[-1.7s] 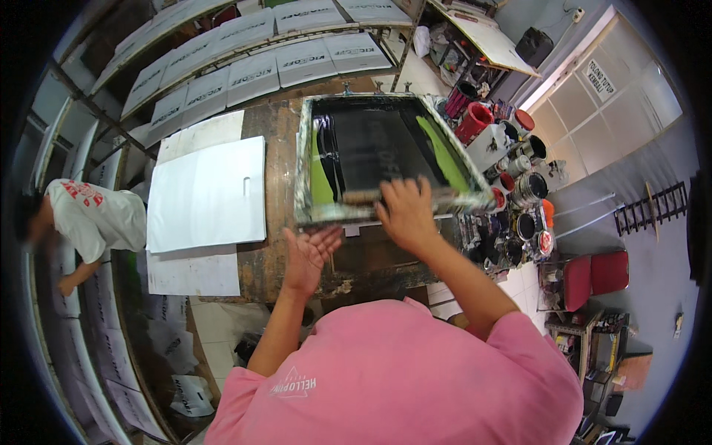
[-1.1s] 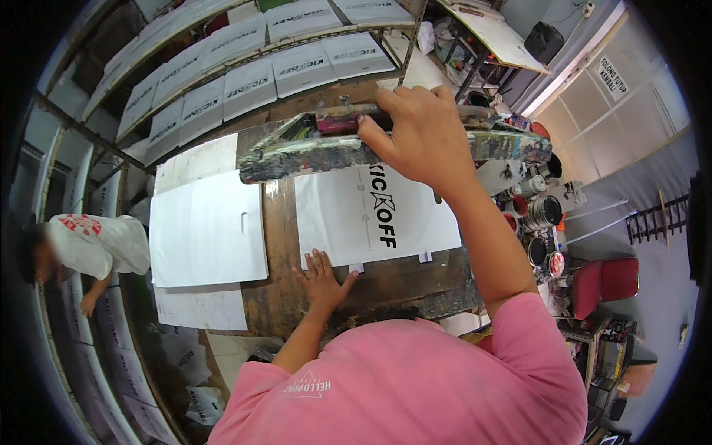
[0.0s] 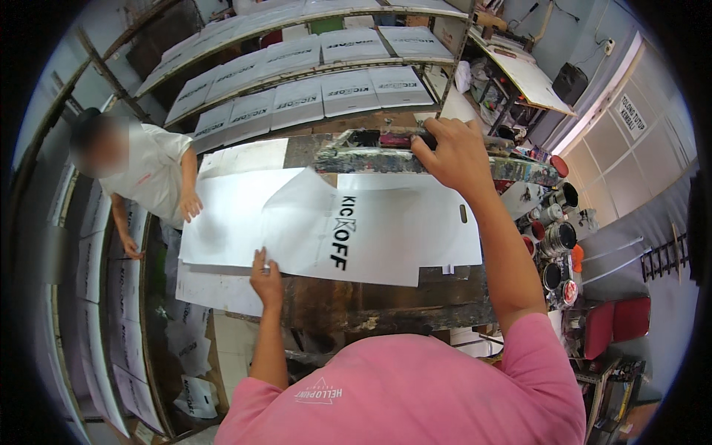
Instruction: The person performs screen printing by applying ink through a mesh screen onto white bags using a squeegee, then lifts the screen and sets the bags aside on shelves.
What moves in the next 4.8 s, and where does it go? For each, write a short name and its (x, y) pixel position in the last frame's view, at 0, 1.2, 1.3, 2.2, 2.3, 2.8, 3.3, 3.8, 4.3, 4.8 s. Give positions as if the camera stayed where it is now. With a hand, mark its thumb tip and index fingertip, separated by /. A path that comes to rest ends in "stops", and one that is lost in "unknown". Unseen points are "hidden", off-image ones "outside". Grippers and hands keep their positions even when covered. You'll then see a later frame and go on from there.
screen printing frame: (434, 156) (415, 208) (415, 208) (415, 208) (415, 208) (431, 180) (427, 154) (427, 134) (433, 150) (422, 195)
wooden squeegee: (434, 140) (412, 270) (411, 256) (418, 255) (420, 270) (445, 184) (438, 136) (436, 111) (434, 137) (432, 228)
white KICKOFF bag: (339, 231) (242, 214) (242, 214) (242, 214) (242, 214) (242, 214) hidden hidden hidden hidden
white KICKOFF bag: (434, 220) hidden hidden hidden hidden (405, 239) (406, 228) (398, 209) (290, 245) (246, 212)
left hand: (269, 262)/(262, 248) (327, 278)/(344, 294) (327, 279)/(343, 297) (329, 280)/(345, 293) (329, 277)/(349, 287) (362, 255)/(349, 230) (378, 276)/(351, 255) (323, 244)/(314, 233) (227, 279)/(209, 269) (316, 250)/(344, 239)
right hand: (416, 138)/(429, 134) (398, 280)/(399, 264) (396, 269)/(397, 252) (398, 259)/(405, 251) (402, 276)/(408, 266) (413, 189)/(429, 177) (413, 135)/(431, 128) (412, 110)/(429, 106) (416, 134)/(433, 129) (422, 236)/(419, 212)

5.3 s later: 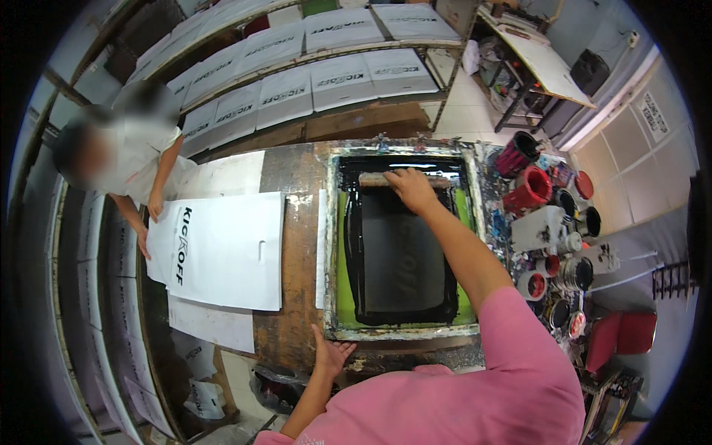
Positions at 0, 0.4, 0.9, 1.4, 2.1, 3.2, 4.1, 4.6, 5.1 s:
screen printing frame: (403, 239) (403, 239) (403, 239) (414, 244) (426, 215) (429, 203) (405, 243) stops
wooden squeegee: (404, 180) (399, 207) (408, 311) (415, 320) (432, 236) (424, 228) (407, 321) (403, 215) (407, 276)
white KICKOFF bag: hidden hidden hidden hidden (391, 285) (260, 266) (201, 311) stops
left hand: (311, 324)/(331, 336) (308, 325)/(331, 334) (311, 317)/(337, 320) (301, 322)/(330, 314) (372, 321)/(343, 292) (205, 294)/(194, 281) (314, 316)/(337, 318) (316, 320)/(334, 327) (315, 316)/(334, 320)
right hand: (395, 187)/(388, 176) (383, 219)/(383, 202) (390, 320)/(392, 302) (393, 330)/(400, 317) (394, 241)/(421, 221) (392, 226)/(420, 204) (385, 332)/(392, 316) (383, 228)/(386, 211) (379, 283)/(391, 272)

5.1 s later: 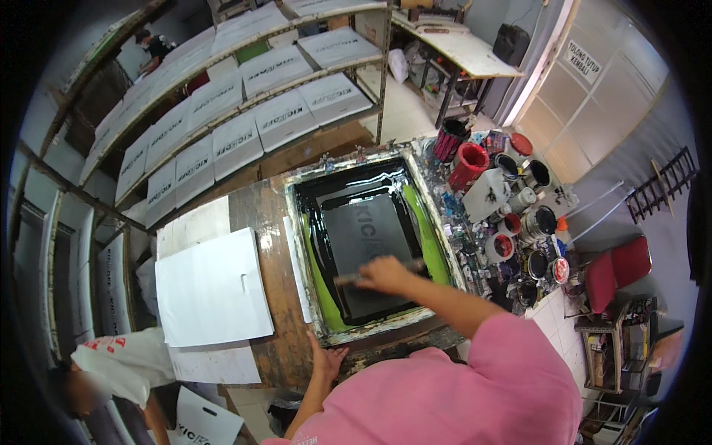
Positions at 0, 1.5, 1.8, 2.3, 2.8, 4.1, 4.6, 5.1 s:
screen printing frame: (368, 243) (362, 176) (364, 185) (375, 221) (366, 244) (369, 242) (369, 242) (365, 224)
wooden squeegee: (379, 273) (361, 163) (366, 170) (374, 219) (385, 260) (375, 278) (393, 305) (382, 256)
white KICKOFF bag: hidden (356, 259) (336, 284) (242, 318) (178, 431) (178, 431) (178, 431) hidden
white KICKOFF bag: hidden hidden hidden outside outside hidden hidden (356, 358)
left hand: (307, 332)/(327, 335) (334, 290)/(323, 275) (273, 322)/(264, 308) (199, 356)/(189, 346) (282, 323)/(306, 293) (314, 332)/(330, 335) (318, 322)/(341, 316) (348, 314)/(322, 291)
right hand: (355, 285)/(364, 274) (315, 176)/(341, 156) (318, 185)/(343, 166) (331, 233)/(353, 209) (362, 272)/(364, 242) (365, 293)/(358, 277) (382, 315)/(382, 301) (355, 272)/(370, 256)

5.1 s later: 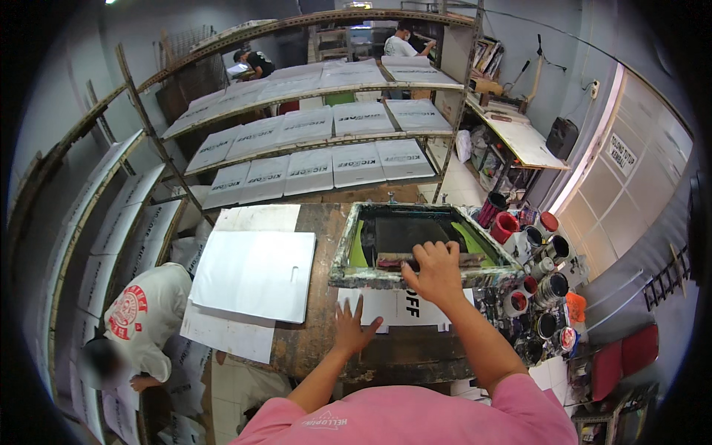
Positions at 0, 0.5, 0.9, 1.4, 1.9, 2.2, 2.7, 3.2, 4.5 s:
screen printing frame: (417, 245) (421, 224) (428, 218) (425, 229) (421, 254) (409, 274) (409, 274) (409, 274) (425, 231)
wooden squeegee: (427, 260) (428, 210) (431, 198) (430, 214) (429, 269) (415, 322) (408, 308) (401, 242) (433, 224)
white KICKOFF bag: (398, 308) (410, 277) (409, 261) (308, 299) (274, 314) (274, 314) (274, 314) (274, 314) hidden
left hand: (379, 320)/(362, 298) (385, 326)/(363, 309) (340, 304)/(335, 293) (237, 326)/(230, 318) (322, 292)/(341, 287) (330, 324)/(349, 337) (334, 334)/(351, 349) (332, 336)/(342, 352) (382, 336)/(360, 313)
right hand: (406, 267)/(419, 259) (404, 210)/(419, 206) (407, 192)/(421, 188) (406, 211)/(422, 207) (402, 275)/(420, 239) (400, 331)/(403, 319) (396, 320)/(395, 302) (384, 247)/(391, 242) (407, 224)/(424, 217)

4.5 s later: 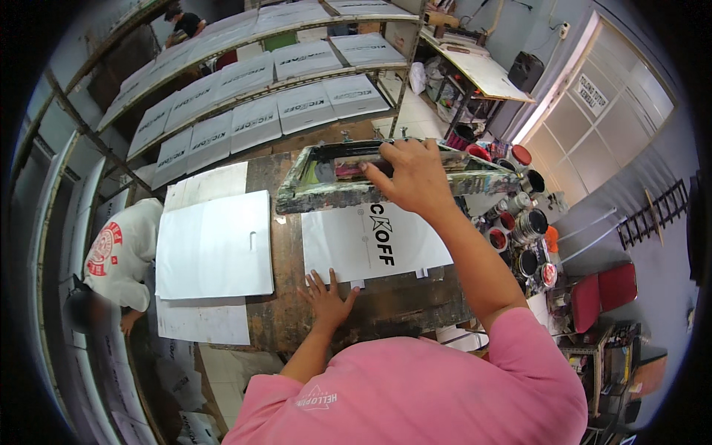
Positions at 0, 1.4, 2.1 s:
screen printing frame: (389, 176) (393, 168) (377, 220)
wooden squeegee: (398, 167) (394, 151) (377, 201)
white KICKOFF bag: (374, 240) (255, 276) (207, 267)
left hand: (357, 291)/(329, 270) (203, 287)/(176, 289) (305, 298)/(327, 311)
right hand: (368, 170)/(386, 160) (373, 151)/(390, 133) (372, 210)/(360, 197)

